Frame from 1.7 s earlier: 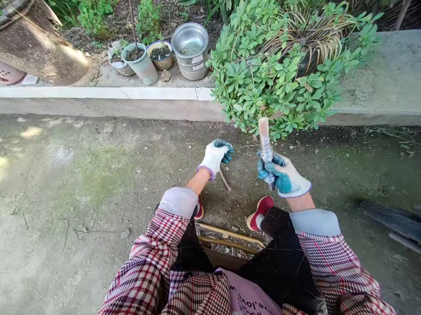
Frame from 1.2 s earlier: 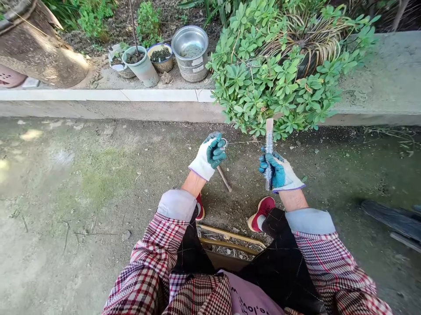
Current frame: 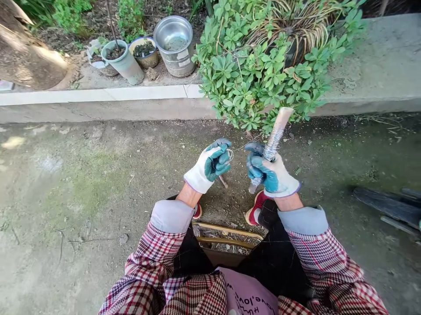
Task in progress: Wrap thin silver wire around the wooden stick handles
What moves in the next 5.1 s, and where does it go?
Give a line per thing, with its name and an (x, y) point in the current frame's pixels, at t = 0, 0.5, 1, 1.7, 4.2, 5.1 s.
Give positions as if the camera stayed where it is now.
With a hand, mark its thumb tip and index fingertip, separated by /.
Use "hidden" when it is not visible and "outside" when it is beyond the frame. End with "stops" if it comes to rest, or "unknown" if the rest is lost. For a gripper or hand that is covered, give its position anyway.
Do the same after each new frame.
wire-wrapped wooden stick: (270, 151) (274, 156) (301, 128) (333, 109) (332, 128) (340, 124)
small coil of thin silver wire: (228, 155) (242, 163) (246, 140) (242, 115) (247, 152) (243, 132)
left hand: (228, 146)/(227, 146) (241, 153)/(245, 154) (250, 148)/(243, 141) (248, 122)/(241, 116) (247, 133)/(236, 158) (252, 134)/(246, 135)
right hand: (252, 160)/(248, 148) (251, 163)/(253, 161) (257, 141)/(259, 141) (260, 126)/(273, 121) (262, 145)/(270, 136) (269, 140)/(276, 132)

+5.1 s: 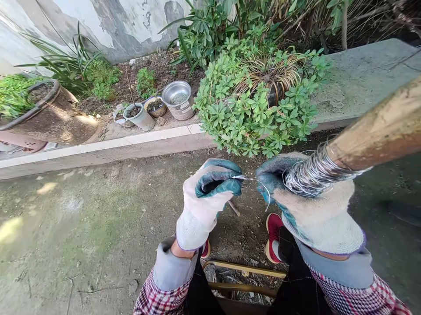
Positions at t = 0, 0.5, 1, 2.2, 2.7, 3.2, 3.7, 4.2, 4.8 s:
wire-wrapped wooden stick: (316, 170) (302, 169) (298, 174) hidden (288, 176) (293, 173) (295, 167) (290, 159) (298, 172)
small coil of thin silver wire: (236, 179) (230, 173) (228, 174) (231, 178) (224, 174) (229, 176) stops
left hand: (243, 181)/(239, 180) (232, 177)/(231, 179) (226, 174)/(225, 175) (224, 171)/(226, 178) (218, 171)/(220, 175) (224, 174)/(224, 179) (232, 180)/(227, 178) (233, 185)/(229, 179) (235, 184)/(231, 179)
right hand: (260, 184)/(264, 176) (254, 186)/(259, 184) (250, 188)/(252, 185) unknown

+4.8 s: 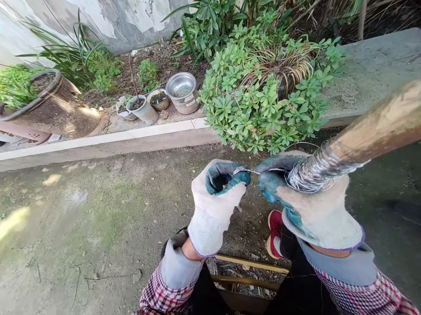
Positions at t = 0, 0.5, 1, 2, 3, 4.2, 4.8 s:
wire-wrapped wooden stick: (318, 167) (329, 153) (333, 156) (324, 149) (323, 158) (304, 158) (306, 161)
small coil of thin silver wire: (239, 171) (252, 175) (245, 168) (251, 177) (256, 183) (261, 195) (262, 196)
left hand: (245, 179)/(240, 175) (250, 184)/(250, 179) (247, 175)/(245, 173) (246, 179)/(241, 180) (249, 185)/(251, 185) (254, 191)/(247, 200) (253, 193)/(251, 198)
right hand: (259, 180)/(264, 171) (272, 172)/(275, 160) (270, 172)/(272, 164) (275, 175)/(277, 169) (263, 176)/(272, 170) (261, 187)/(269, 182) (263, 189)/(264, 184)

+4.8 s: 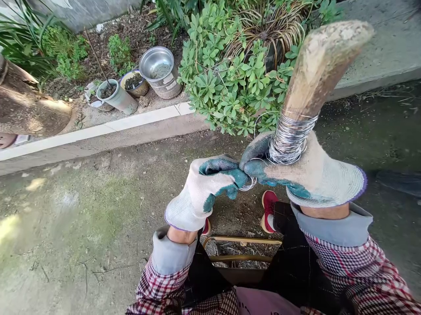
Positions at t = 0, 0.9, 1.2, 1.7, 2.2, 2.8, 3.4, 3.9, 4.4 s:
wire-wrapped wooden stick: (291, 136) (285, 139) (312, 124) (272, 146) (289, 124) (293, 126) (316, 114) (339, 106) (329, 114)
small coil of thin silver wire: (247, 181) (245, 178) (238, 167) (225, 155) (222, 153) (217, 152) (230, 160) (236, 160) (223, 154)
left hand: (238, 179)/(237, 183) (240, 174)/(241, 180) (233, 170)/(234, 172) (220, 160)/(218, 158) (226, 159)/(222, 156) (220, 155)/(216, 154) (229, 169)/(231, 160) (232, 163)/(230, 163) (227, 161)/(219, 157)
right hand: (245, 174)/(247, 167) (243, 168)/(250, 164) (254, 153)/(256, 144) (233, 168)/(244, 167) (256, 149)/(256, 152) (255, 161)/(256, 156) (273, 143)/(268, 143) (286, 124)/(292, 122) (268, 130)/(276, 128)

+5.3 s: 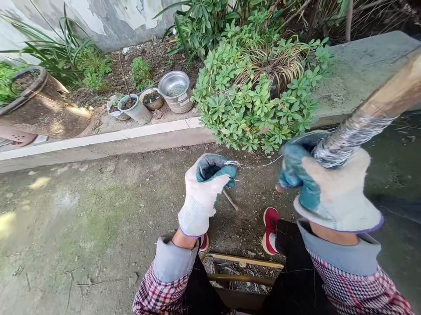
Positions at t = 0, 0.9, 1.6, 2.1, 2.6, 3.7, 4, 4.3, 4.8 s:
wire-wrapped wooden stick: (339, 144) (306, 151) (298, 151) (292, 157) (290, 158) (270, 155) (270, 158) (271, 159) (279, 155)
small coil of thin silver wire: (232, 164) (230, 165) (239, 166) (241, 166) (240, 166) (224, 169) (225, 168) (227, 175) (223, 161)
left hand: (235, 170)/(227, 167) (235, 173)/(228, 167) (240, 177)/(230, 162) (239, 178)/(230, 165) (233, 176)/(225, 165) (221, 166)/(218, 157) (215, 169)/(217, 156) (224, 167)/(225, 160) (229, 174)/(219, 154)
right hand: (288, 152)/(295, 151) (259, 163)/(258, 150) (256, 161)/(259, 157) (251, 167)/(254, 162) (253, 167)/(253, 164) (241, 165)/(242, 161) (241, 175)/(242, 171) (252, 173)/(252, 175) (246, 167)/(250, 164)

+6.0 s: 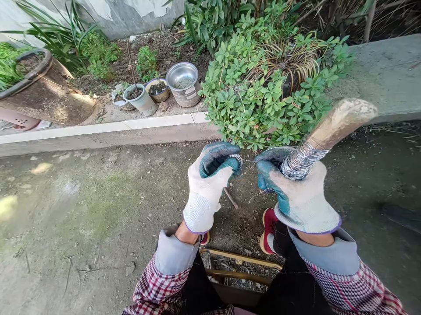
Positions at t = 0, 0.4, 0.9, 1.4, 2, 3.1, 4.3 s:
wire-wrapped wooden stick: (301, 159) (285, 161) (299, 155) (294, 155) (295, 163) (290, 170) (281, 178)
small coil of thin silver wire: (236, 161) (239, 164) (240, 160) (239, 164) (242, 167) (233, 169) (234, 172)
left hand: (236, 166)/(234, 153) (244, 171)/(238, 149) (246, 172)/(239, 167) (244, 175)/(239, 167) (234, 161)/(241, 170) (235, 175)/(235, 171) (239, 181)/(237, 157)
right hand: (260, 169)/(263, 161) (251, 171)/(253, 165) (259, 164)/(263, 157) (257, 165)/(260, 161) (257, 168)/(259, 164) (254, 175)/(257, 172) (249, 184)/(252, 169)

